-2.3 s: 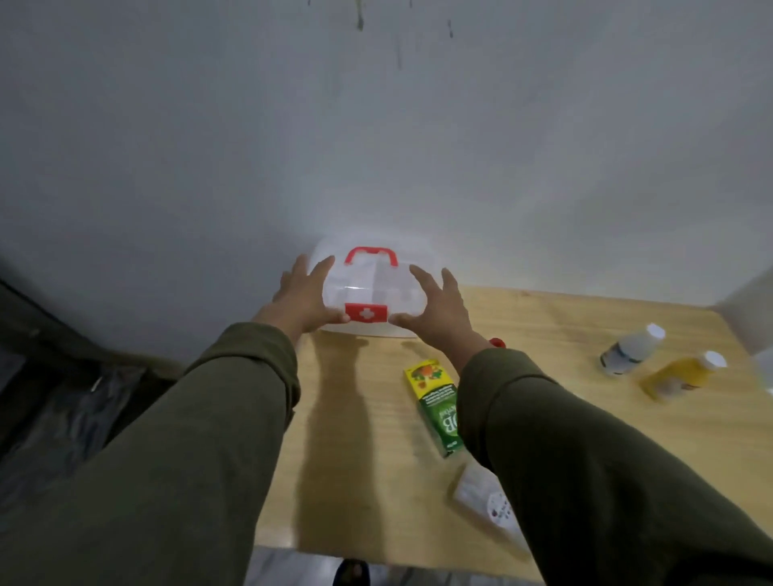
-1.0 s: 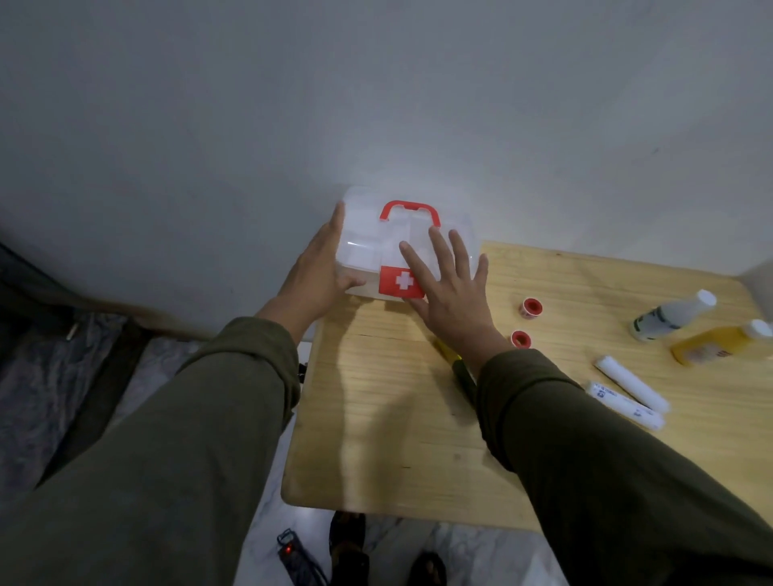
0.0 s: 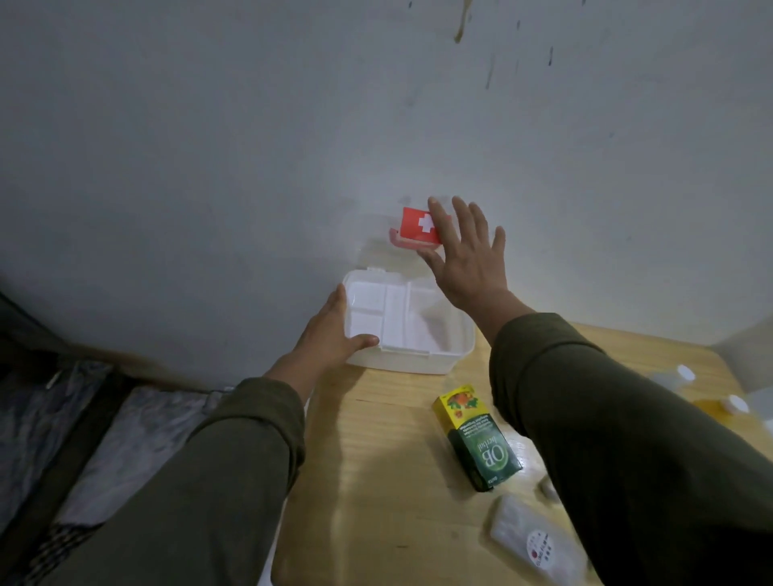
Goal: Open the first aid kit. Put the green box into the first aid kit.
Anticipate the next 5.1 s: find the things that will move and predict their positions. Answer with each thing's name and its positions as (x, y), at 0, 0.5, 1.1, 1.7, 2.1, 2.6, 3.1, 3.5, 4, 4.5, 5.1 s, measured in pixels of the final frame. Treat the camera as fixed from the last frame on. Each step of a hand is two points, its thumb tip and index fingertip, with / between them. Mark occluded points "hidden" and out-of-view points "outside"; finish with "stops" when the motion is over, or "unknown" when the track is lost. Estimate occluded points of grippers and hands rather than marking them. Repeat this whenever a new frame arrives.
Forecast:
green and yellow box: (478, 439) (478, 439) (478, 439) (478, 439) (535, 394) (480, 313) (429, 311) (419, 311) (415, 314) (410, 326) (410, 331)
left hand: (378, 338)/(343, 280) (374, 336)/(342, 279) (400, 344)/(365, 296) (400, 358)/(374, 315) (408, 361)/(379, 309) (400, 338)/(367, 269) (391, 344)/(358, 270) stops
right hand: (419, 245)/(436, 199) (418, 251)/(445, 194) (470, 347)/(505, 293) (470, 466)/(505, 405) (525, 416)/(581, 347) (481, 332)/(510, 239) (427, 326)/(429, 265) (428, 322)/(407, 284) (434, 324)/(422, 294) (428, 314)/(425, 293) (428, 291)/(428, 289)

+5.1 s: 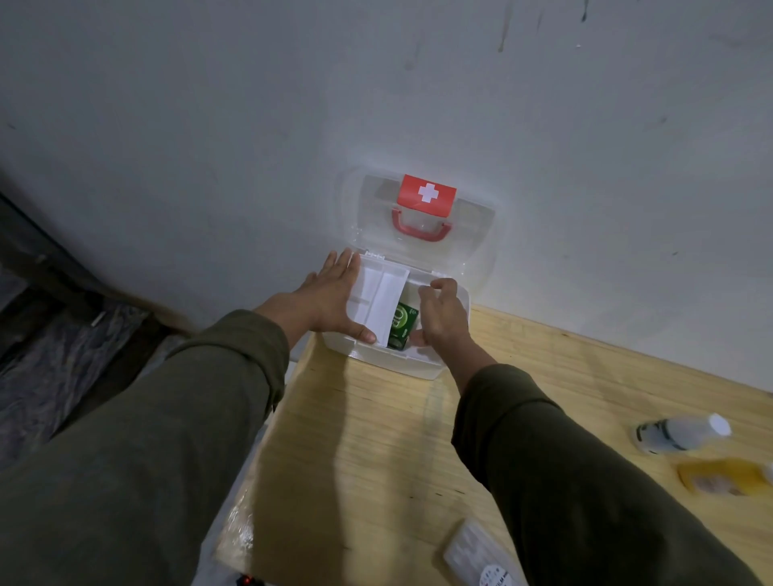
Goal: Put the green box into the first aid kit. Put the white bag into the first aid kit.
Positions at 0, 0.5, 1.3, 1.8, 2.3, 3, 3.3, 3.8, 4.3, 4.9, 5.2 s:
green and yellow box: (401, 326) (401, 326) (404, 310) stops
white translucent bag with round label: (482, 559) (482, 559) (482, 559) hidden hidden (488, 554) (485, 544) (490, 406) (447, 328) (416, 328) (415, 330)
left hand: (373, 340)/(356, 251) (373, 341)/(357, 251) (373, 341)/(358, 250) (386, 327)/(366, 250) (438, 381)/(430, 307) (408, 550)/(399, 462) (407, 552)/(398, 463) (382, 431)/(371, 353) (378, 361)/(365, 269) (381, 375)/(368, 278) (378, 374)/(368, 278)
right hand: (423, 286)/(427, 282) (421, 272)/(434, 262) (418, 274)/(437, 264) (422, 278)/(436, 255) (492, 377)/(515, 344) outside/(517, 549) outside/(523, 542) (490, 459)/(533, 403) (438, 350)/(475, 292) (396, 351)/(408, 287) (393, 339)/(418, 293)

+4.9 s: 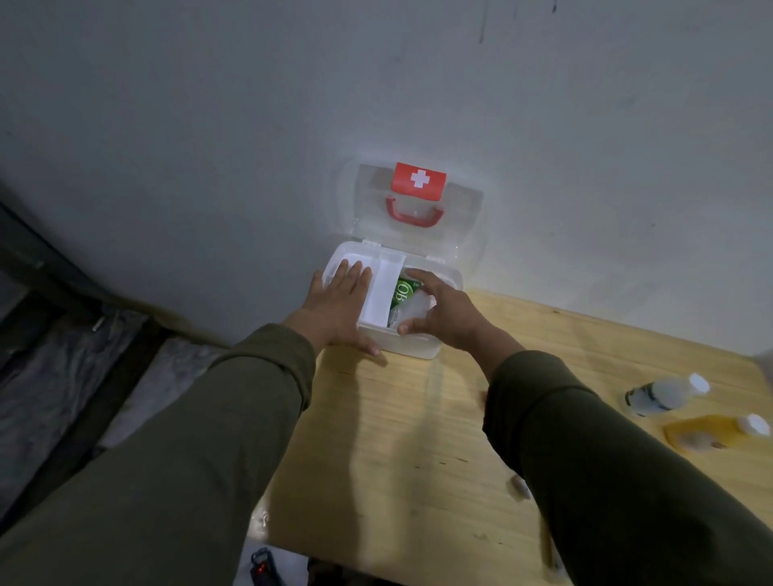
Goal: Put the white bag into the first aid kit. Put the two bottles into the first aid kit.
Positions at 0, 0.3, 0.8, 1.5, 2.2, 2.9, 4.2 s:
left hand: (383, 354)/(366, 264) (381, 354)/(366, 265) (381, 353)/(367, 266) (383, 351)/(366, 265) (384, 346)/(367, 263) (581, 365)/(585, 296) (694, 390)/(703, 378)
right hand: (397, 330)/(405, 271) (393, 318)/(414, 276) (380, 298)/(399, 282) (391, 289)/(399, 277) (413, 292)/(428, 263) (634, 356)/(667, 314) (734, 426)/(740, 413)

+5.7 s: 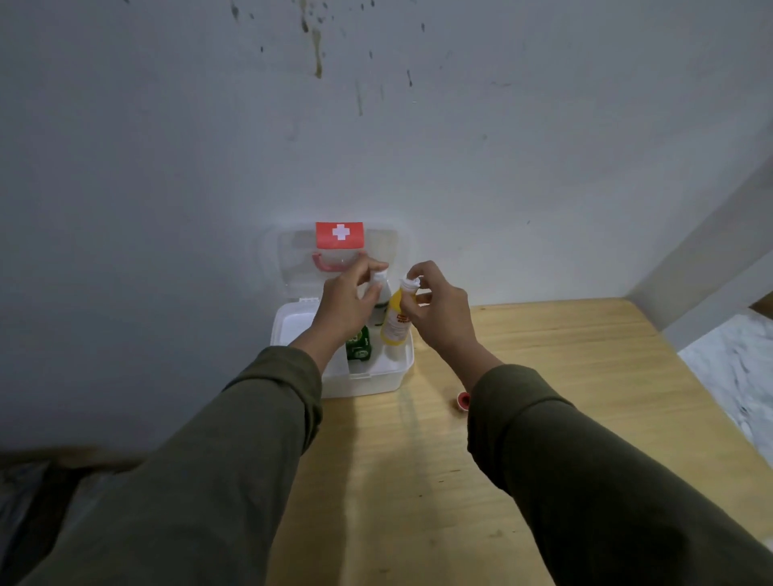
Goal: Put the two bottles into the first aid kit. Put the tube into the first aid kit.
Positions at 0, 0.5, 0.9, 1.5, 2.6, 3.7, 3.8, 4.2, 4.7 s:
white bottle: (379, 298) (379, 309) (381, 318) (384, 309) stops
yellow bottle: (397, 314) (392, 330) (388, 340) stops
white tube with blue print: (557, 439) (557, 439) (557, 439) (557, 439) (557, 439) (520, 392) (509, 383) (413, 337) (377, 338)
white tube: (575, 417) (575, 417) (575, 417) (575, 417) (575, 417) (570, 395) (564, 384) (487, 337) (412, 335)
left hand: (380, 281)/(386, 267) (382, 294)/(389, 281) (380, 311)/(389, 301) (381, 295)/(389, 277) (551, 444)/(538, 416) (521, 374)/(523, 362) (511, 365)/(513, 350) (416, 318)/(420, 298) (378, 322)/(383, 306)
right hand: (404, 293)/(409, 280) (393, 316)/(398, 300) (391, 331)/(394, 305) (408, 335)/(417, 303) (560, 419)/(543, 386) (560, 382)/(549, 361) (555, 370)/(549, 350) (484, 325)/(483, 302) (412, 327)/(416, 310)

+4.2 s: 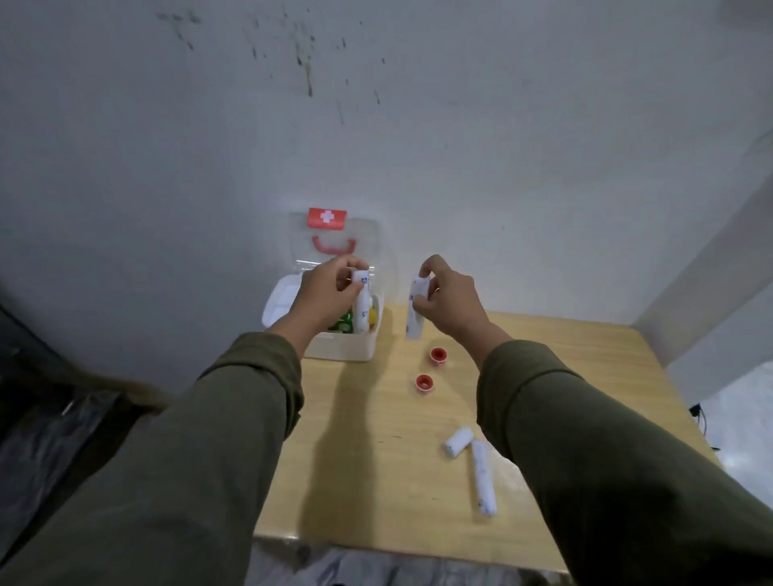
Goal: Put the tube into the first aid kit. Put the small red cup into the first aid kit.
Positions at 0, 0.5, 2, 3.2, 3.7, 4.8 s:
white tube with blue print: (361, 301) (340, 304) (347, 323) (338, 320) stops
white tube: (417, 307) (361, 300) (363, 327) stops
small red cup: (424, 383) (424, 383) (424, 383) (424, 383) (424, 381) (314, 269)
small red cup: (437, 355) (437, 355) (437, 355) (437, 355) (437, 356) (359, 259)
left hand: (359, 282)/(367, 267) (339, 287)/(346, 276) (343, 319)/(351, 305) (430, 384)/(423, 359) (438, 391)/(423, 370) (322, 278)/(312, 260)
right hand: (419, 298)/(422, 279) (365, 296)/(370, 282) (373, 319)/(372, 313) (445, 368)/(442, 344) (435, 363)/(438, 348) (354, 269)/(365, 251)

